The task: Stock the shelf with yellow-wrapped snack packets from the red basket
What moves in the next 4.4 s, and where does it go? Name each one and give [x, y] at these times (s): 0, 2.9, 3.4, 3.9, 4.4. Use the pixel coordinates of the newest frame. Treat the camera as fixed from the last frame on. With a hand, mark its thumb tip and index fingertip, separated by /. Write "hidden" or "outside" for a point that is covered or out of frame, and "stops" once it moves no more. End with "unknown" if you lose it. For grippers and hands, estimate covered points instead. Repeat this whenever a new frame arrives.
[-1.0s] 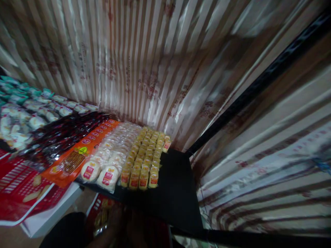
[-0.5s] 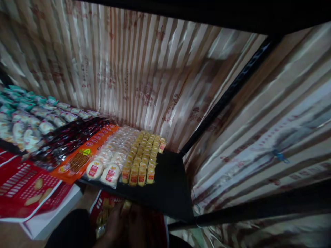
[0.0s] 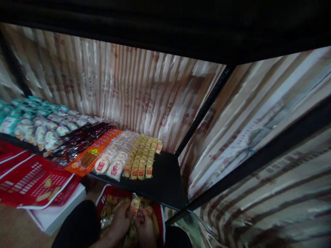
yellow-wrapped snack packet: [136, 204] [158, 150] stops
left hand: [133, 207]/[135, 204] [169, 173]/[168, 166] [131, 241]/[137, 233] outside outside
right hand: [135, 214]/[135, 207] [164, 169]/[162, 164] [145, 228]/[141, 225] outside outside

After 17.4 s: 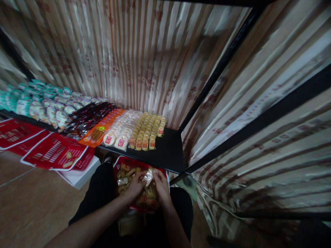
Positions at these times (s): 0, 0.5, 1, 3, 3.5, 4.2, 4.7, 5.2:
yellow-wrapped snack packet: [148, 177] [154, 169] [162, 166] hidden [160, 134] stops
left hand: [145, 182]/[148, 175] [147, 179]/[152, 170] [151, 175]/[152, 166] unknown
right hand: [154, 171]/[152, 170] [158, 173]/[159, 166] [168, 168]/[167, 164] unknown

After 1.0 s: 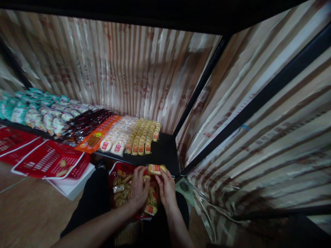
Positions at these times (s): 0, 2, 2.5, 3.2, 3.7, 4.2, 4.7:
yellow-wrapped snack packet: [157, 169] hidden [155, 139] stops
yellow-wrapped snack packet: hidden hidden hidden [140, 188] [137, 191] [142, 182] [144, 181]

